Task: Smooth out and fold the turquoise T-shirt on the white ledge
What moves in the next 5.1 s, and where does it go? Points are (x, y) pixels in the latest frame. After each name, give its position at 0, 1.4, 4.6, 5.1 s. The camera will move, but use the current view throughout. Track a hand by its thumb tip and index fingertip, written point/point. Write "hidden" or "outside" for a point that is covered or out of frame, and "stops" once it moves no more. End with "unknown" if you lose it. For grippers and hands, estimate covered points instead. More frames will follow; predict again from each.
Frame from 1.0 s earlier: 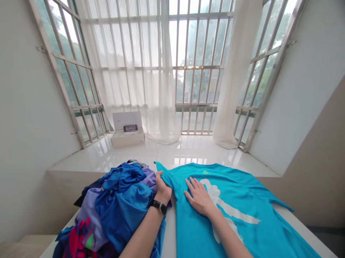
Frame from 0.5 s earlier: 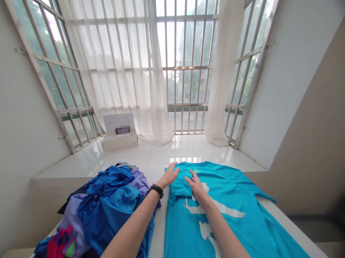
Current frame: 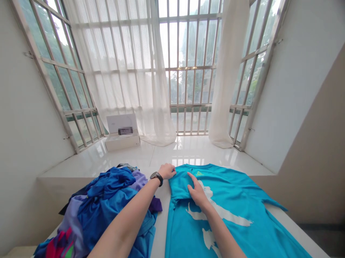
turquoise T-shirt with white print: (221, 214) (216, 212) hidden (211, 224)
left hand: (178, 171)/(175, 171) (184, 187)/(180, 175) (188, 186)/(183, 175) (188, 186)/(183, 176)
right hand: (188, 185)/(187, 173) (187, 190)/(185, 182) unknown

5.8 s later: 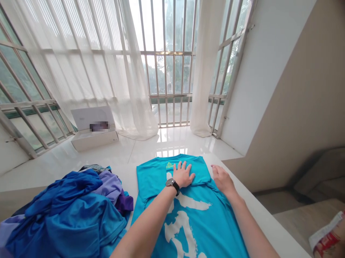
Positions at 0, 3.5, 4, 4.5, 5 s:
turquoise T-shirt with white print: (186, 209) (182, 234) (182, 234) (180, 226) (176, 204)
left hand: (195, 173)/(191, 164) (203, 184)/(201, 178) (200, 186)/(203, 179) (184, 173)/(187, 170) (180, 171)/(182, 170)

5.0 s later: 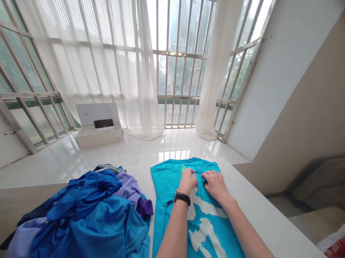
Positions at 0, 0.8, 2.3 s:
turquoise T-shirt with white print: (196, 209) (199, 209) (204, 215)
left hand: (195, 175)/(196, 173) (197, 175)/(195, 167) (185, 252)/(175, 217)
right hand: (208, 181)/(201, 178) (210, 173)/(211, 169) (196, 172)/(199, 165)

